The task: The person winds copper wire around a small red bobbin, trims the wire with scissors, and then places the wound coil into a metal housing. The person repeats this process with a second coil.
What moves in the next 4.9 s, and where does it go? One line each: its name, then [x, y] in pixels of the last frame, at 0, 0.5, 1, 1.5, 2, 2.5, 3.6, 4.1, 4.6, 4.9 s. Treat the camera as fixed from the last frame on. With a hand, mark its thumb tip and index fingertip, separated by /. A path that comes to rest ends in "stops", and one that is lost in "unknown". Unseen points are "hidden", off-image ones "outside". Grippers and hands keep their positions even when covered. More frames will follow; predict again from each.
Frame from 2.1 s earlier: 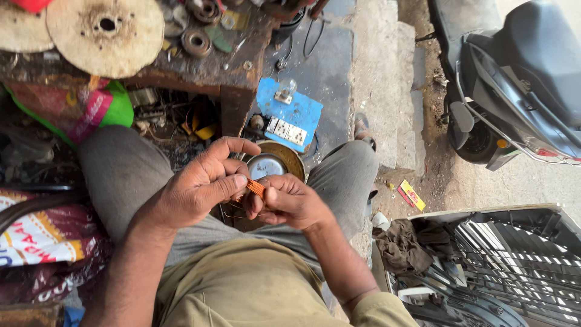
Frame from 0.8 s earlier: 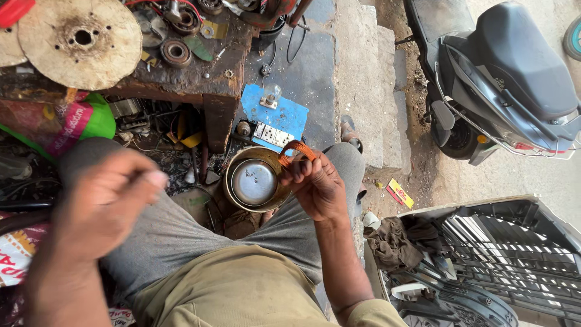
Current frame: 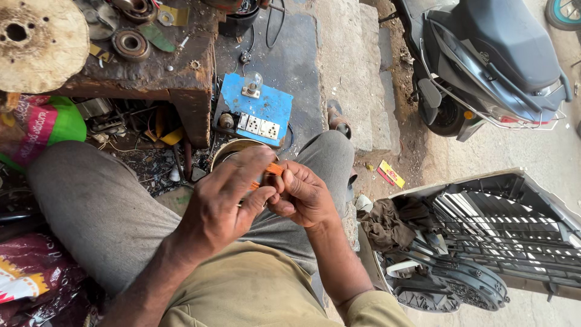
copper wire coil: [270, 174] [272, 124] [310, 135] [270, 118] [288, 146] [310, 103] [266, 180] [246, 200] [269, 224] [248, 229]
left hand: [275, 196]/[268, 152] [273, 217]/[271, 216] [167, 227]/[147, 185] [257, 249]/[260, 233] [201, 224]/[146, 164] [249, 249]/[235, 201] [30, 168]/[20, 161] [257, 218]/[238, 161] [258, 248]/[258, 218] [229, 218]/[232, 203]
right hand: [291, 173]/[283, 186] [283, 139]/[272, 147] [335, 146]/[321, 154] [279, 141]/[268, 142] [322, 156]/[302, 172] [320, 126]/[304, 126] [296, 173]/[289, 184] [274, 192]/[271, 207] [280, 211]/[278, 223] [267, 229]/[267, 243]

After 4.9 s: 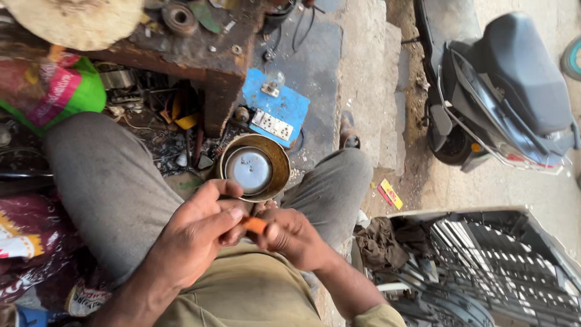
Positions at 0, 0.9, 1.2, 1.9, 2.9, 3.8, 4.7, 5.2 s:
copper wire coil: [253, 224] [257, 199] [256, 199] [247, 192] [236, 205] [249, 203] [228, 203] [214, 202]
left hand: [237, 210]/[242, 196] [241, 219]/[237, 186] [226, 199]/[223, 185] [249, 236]/[249, 227] [237, 226]/[235, 170] [241, 208]/[238, 194] [227, 223]/[239, 210] [203, 198]/[214, 188]
right hand: [273, 227]/[270, 242] [284, 194]/[278, 215] [283, 194]/[279, 213] [272, 191]/[261, 207] [255, 201]/[251, 221] [268, 205]/[262, 224] [255, 215]/[250, 236] [265, 183]/[253, 179]

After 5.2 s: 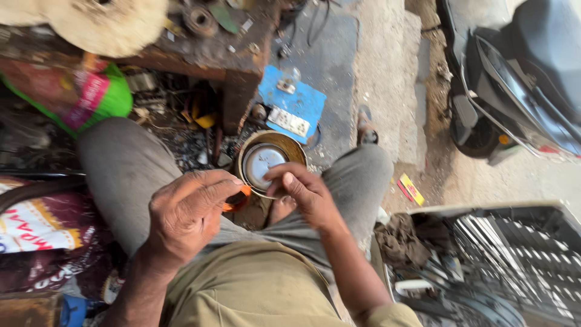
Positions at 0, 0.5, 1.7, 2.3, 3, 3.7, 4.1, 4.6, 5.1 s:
copper wire coil: [236, 197] hidden hidden [198, 220] [168, 248] [151, 253] [154, 249] [156, 268] [157, 276]
left hand: [225, 193]/[235, 183] [227, 198]/[240, 184] [196, 210]/[189, 194] [186, 224]/[190, 206] [155, 238]/[158, 232] [142, 242]/[142, 234] [149, 240]/[146, 229] [148, 259]/[147, 249] [149, 272]/[144, 259]
right hand: [284, 179]/[272, 175] [253, 191]/[244, 184] [228, 182]/[215, 176] [239, 211]/[231, 190] [247, 202]/[252, 183] [131, 176]/[118, 162] [140, 163]/[144, 161] [140, 159]/[145, 157] [139, 167]/[140, 161]

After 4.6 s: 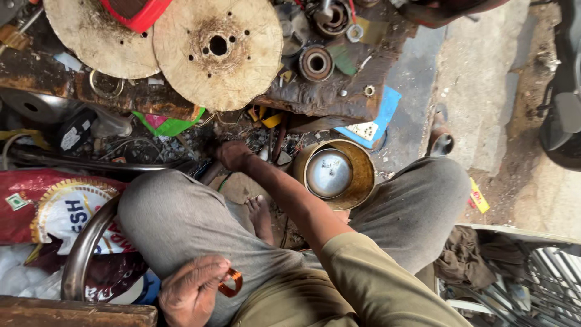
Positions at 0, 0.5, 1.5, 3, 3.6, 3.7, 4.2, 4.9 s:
copper wire coil: [230, 282] [230, 291] [258, 269] [242, 295] [255, 277] [254, 276] [244, 254] [250, 281]
short white tie string: hidden hidden [261, 239] [260, 237] [260, 263] [259, 262] [255, 251] [258, 249]
left hand: [222, 271]/[223, 263] [223, 285]/[220, 274] [256, 253]/[257, 251] [234, 282]/[236, 277] [247, 268]/[249, 264] [244, 268]/[248, 264] [260, 268]/[241, 265] [238, 260]/[237, 261]
right hand: [211, 157]/[215, 155] [209, 162]/[210, 157] [246, 221]/[233, 224] [262, 230]/[257, 226] [264, 254]/[251, 245] [264, 254]/[256, 247] [262, 246]/[261, 237] [266, 280]/[257, 277]

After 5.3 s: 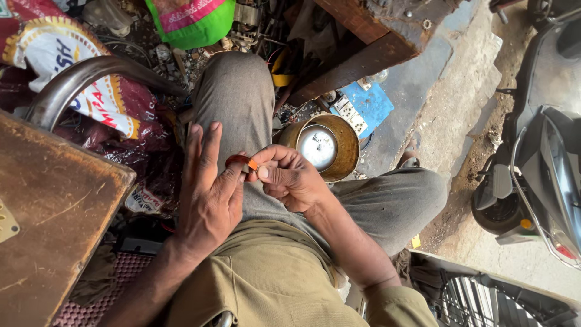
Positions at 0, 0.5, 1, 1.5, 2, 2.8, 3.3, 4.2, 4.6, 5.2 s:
copper wire coil: [241, 164] [241, 168] [239, 186] [241, 187] hidden hidden [239, 186] [246, 161] [250, 167] hidden
left hand: [243, 176]/[245, 159] [244, 180]/[241, 175] [241, 174]/[243, 171] [244, 173]/[241, 167] [241, 174]/[230, 156] [249, 176]/[248, 165] [233, 174]/[232, 173] [246, 184]/[243, 178] [245, 175]/[245, 161] [252, 166]/[242, 160]
right hand: [264, 173]/[257, 163] [262, 171]/[254, 162] [249, 185]/[244, 171] [252, 180]/[246, 158] [254, 177]/[255, 160] [260, 171]/[254, 171] [260, 180]/[249, 177] [254, 179]/[249, 173] [251, 176]/[252, 171] [257, 173]/[258, 169]

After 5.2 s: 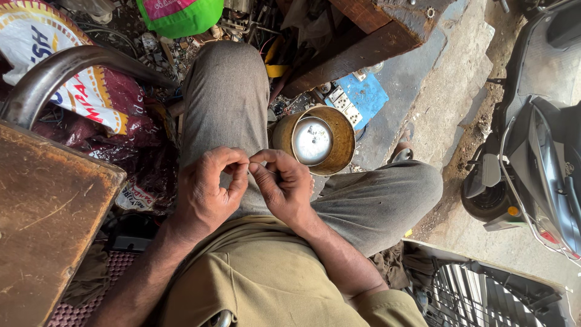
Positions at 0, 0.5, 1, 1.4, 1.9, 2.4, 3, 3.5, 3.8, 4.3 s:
copper wire coil: hidden hidden hidden [251, 154] [239, 174] [246, 172] [251, 181] [250, 173] [237, 155] [256, 138]
short white tie string: [250, 163] [253, 162] hidden hidden hidden [249, 155] [247, 165] [238, 159] [222, 145] [236, 132]
orange-handled scissors: hidden hidden hidden hidden outside outside outside [264, 15] [282, 88] [301, 212]
left hand: [248, 161]/[238, 155] [250, 170]/[250, 160] [247, 174]/[249, 167] [249, 174]/[249, 153] [243, 170]/[244, 164] [240, 153]/[242, 150] [249, 162]/[252, 160] [250, 157]/[250, 155] [233, 144]/[235, 142] [232, 135]/[236, 130]
right hand: [253, 168]/[255, 163] [263, 165]/[256, 165] [261, 165]/[261, 175] [257, 162]/[252, 169] [261, 167]/[258, 148] outside outside unknown

